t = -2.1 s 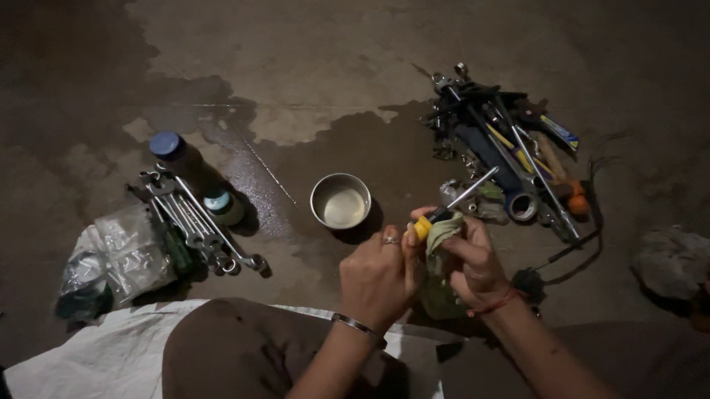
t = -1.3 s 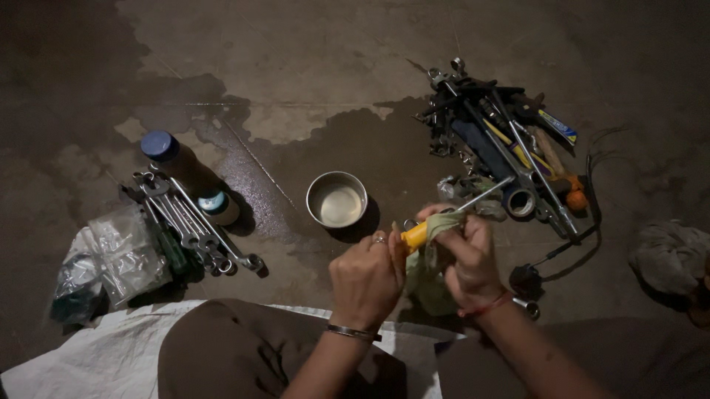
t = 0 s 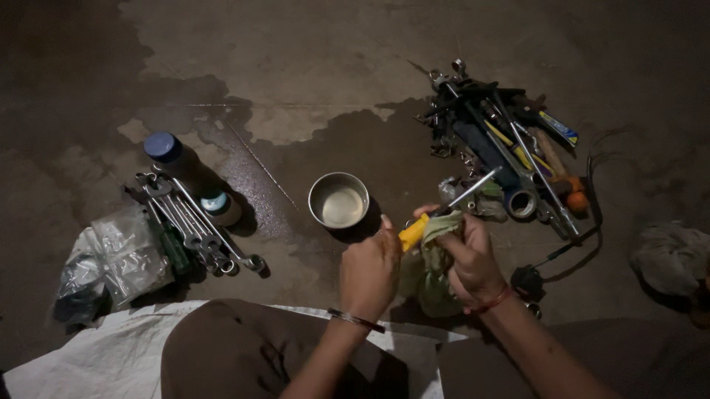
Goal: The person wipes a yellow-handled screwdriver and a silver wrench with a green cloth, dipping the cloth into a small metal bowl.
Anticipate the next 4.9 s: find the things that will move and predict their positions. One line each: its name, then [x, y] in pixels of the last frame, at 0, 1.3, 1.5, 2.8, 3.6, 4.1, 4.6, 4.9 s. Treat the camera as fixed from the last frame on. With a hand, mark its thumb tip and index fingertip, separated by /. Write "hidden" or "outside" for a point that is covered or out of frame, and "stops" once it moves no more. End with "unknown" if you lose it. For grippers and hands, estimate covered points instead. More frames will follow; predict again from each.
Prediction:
left hand: [389, 223]/[395, 253] [393, 224]/[390, 253] [388, 219]/[393, 251] [402, 227]/[396, 258] [397, 218]/[404, 256] [394, 219]/[404, 255] [399, 224]/[402, 249] [395, 226]/[396, 250]
right hand: [432, 227]/[424, 215] [442, 228]/[426, 216] [445, 227]/[426, 213] [442, 225]/[423, 220] [441, 223]/[432, 190] [431, 229]/[413, 208] stops

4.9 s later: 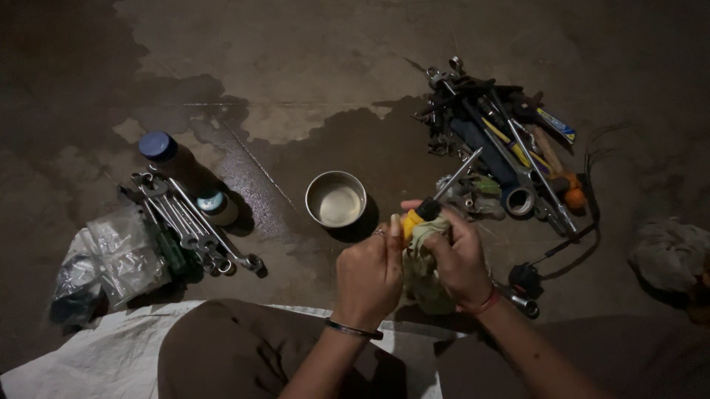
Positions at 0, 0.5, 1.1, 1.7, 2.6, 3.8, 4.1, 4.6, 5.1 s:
yellow-handled screwdriver: [418, 217] [421, 227] [415, 227] [419, 227] [411, 227] [422, 224] [411, 222] [426, 229] [418, 237]
left hand: [395, 224]/[396, 249] [410, 235]/[399, 242] [401, 237]/[397, 231] [402, 239]/[402, 224] [387, 226]/[400, 250] [404, 224]/[408, 232] [388, 221]/[405, 240] [417, 242]/[405, 230] [395, 234]/[408, 252]
right hand: [426, 233]/[409, 208] [433, 221]/[419, 215] [437, 234]/[413, 211] [435, 240]/[417, 213] [432, 229]/[408, 214] [435, 218]/[424, 212] [446, 218]/[438, 194] [438, 216]/[437, 189] [434, 219]/[436, 173]

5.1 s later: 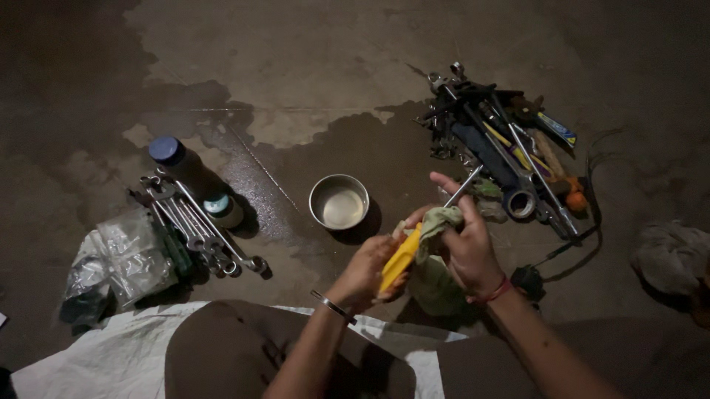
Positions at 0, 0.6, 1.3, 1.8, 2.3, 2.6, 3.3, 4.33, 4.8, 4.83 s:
yellow-handled screwdriver: [416, 238] [413, 226] [403, 213] [418, 233] [411, 238] [405, 233] [310, 191] [180, 226] stops
left hand: [394, 236]/[407, 254] [399, 227]/[401, 249] [380, 219]/[389, 234] [408, 243]/[405, 232] [395, 227]/[406, 262] [386, 238]/[395, 272] [320, 205]/[326, 208] [206, 227]/[190, 240] [246, 199]/[211, 194] [262, 198]/[233, 191]
right hand: [431, 220]/[433, 176] [426, 216]/[426, 206] [454, 207]/[446, 196] [426, 226]/[412, 218] [416, 225]/[412, 221] [421, 237]/[415, 221] [438, 226]/[424, 199] [423, 231]/[423, 208] [443, 215]/[437, 190] [442, 215]/[435, 190]

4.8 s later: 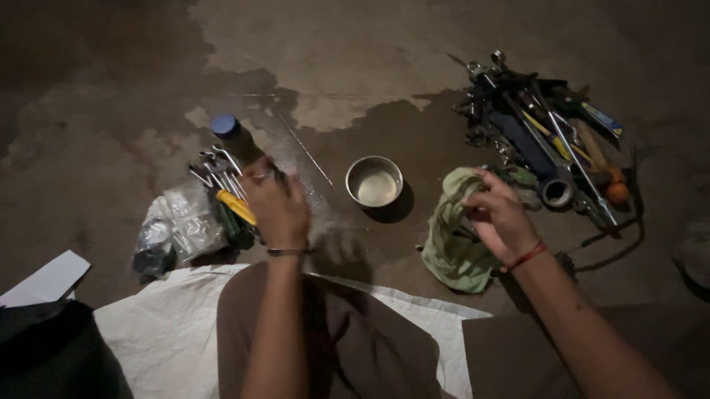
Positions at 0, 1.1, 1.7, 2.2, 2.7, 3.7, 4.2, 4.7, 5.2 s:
green cloth: [454, 238] [493, 230] [515, 238] [470, 237] [432, 233] [447, 253] [488, 259] stops
silver ring wrench: hidden [519, 248] [480, 144] [363, 196] [349, 199] [335, 190] stops
left hand: [295, 174]/[269, 166] [449, 191]/[434, 200] [384, 120]/[389, 119] [294, 169]/[300, 166] [304, 173]/[322, 178] [311, 174]/[326, 171] [310, 176]/[329, 174] stops
right hand: [466, 197]/[461, 173] [520, 180]/[511, 167] [532, 194]/[516, 191] [452, 197]/[448, 162] [389, 180]/[391, 164] [370, 195]/[371, 180] [381, 190]/[370, 180] [372, 206]/[376, 182] [364, 185]/[374, 188]

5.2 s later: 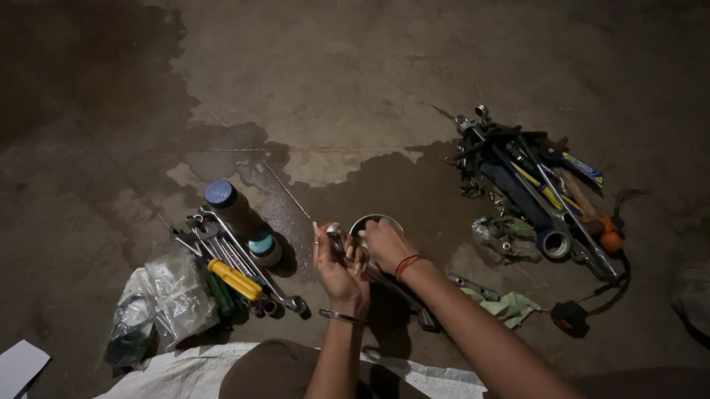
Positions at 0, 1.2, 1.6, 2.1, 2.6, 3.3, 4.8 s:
green cloth: [497, 306] [446, 314] [466, 290] [475, 290] [471, 291] [477, 300] [478, 310]
silver ring wrench: [383, 278] [385, 273] [402, 277] [456, 265] [436, 264] [424, 279] [407, 286]
left hand: [317, 233]/[335, 229] [330, 225]/[350, 214] [377, 222]/[391, 213] [450, 233]/[455, 216] [418, 259]/[442, 263] [420, 268]/[433, 283] [454, 271]/[437, 273]
right hand: [362, 233]/[371, 234] [382, 231]/[385, 225] [447, 239]/[447, 209] [477, 243]/[466, 226] [477, 256]/[468, 243] [475, 263]/[469, 231] [482, 225]/[472, 243]

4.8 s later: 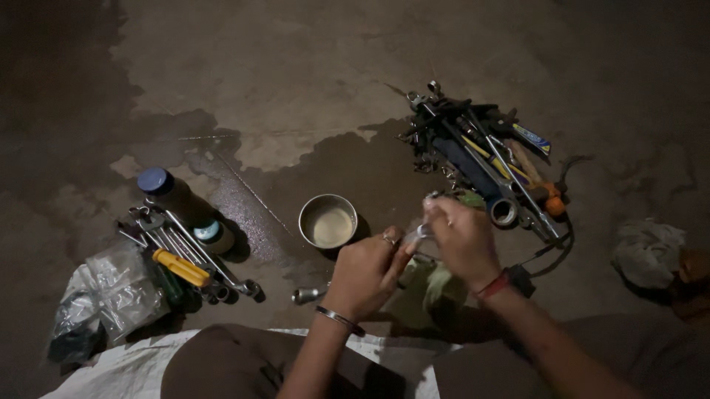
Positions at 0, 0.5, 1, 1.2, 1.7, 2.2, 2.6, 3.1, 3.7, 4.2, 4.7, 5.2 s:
green cloth: [433, 285] [431, 250] [420, 262] [418, 264] [427, 260] [417, 267] [422, 264] [390, 250] [400, 240] [414, 278] stops
silver ring wrench: [364, 265] [359, 266] [355, 270] [359, 270] [367, 273] [360, 274] [364, 277] [359, 275] [359, 279] [365, 277] [377, 279] [379, 277]
left hand: [408, 248]/[393, 251] [387, 247]/[378, 250] [386, 247]/[377, 250] [388, 251]/[379, 250] [397, 254]/[387, 247] [389, 258]/[382, 250] [393, 256]/[385, 251] [387, 255]/[377, 252] [386, 259]/[380, 247] [389, 262]/[384, 247] [399, 274]/[396, 264] [396, 270]/[399, 269]
right hand: [434, 202]/[427, 221] [462, 190]/[463, 163] [430, 215]/[424, 196] [428, 214]/[432, 207] [435, 215]/[435, 212] [428, 223]/[422, 213] [429, 218]/[430, 214] [392, 250]/[392, 242] [387, 258]/[383, 245] [405, 233]/[402, 219] [423, 226]/[421, 225] [417, 235]/[429, 249]

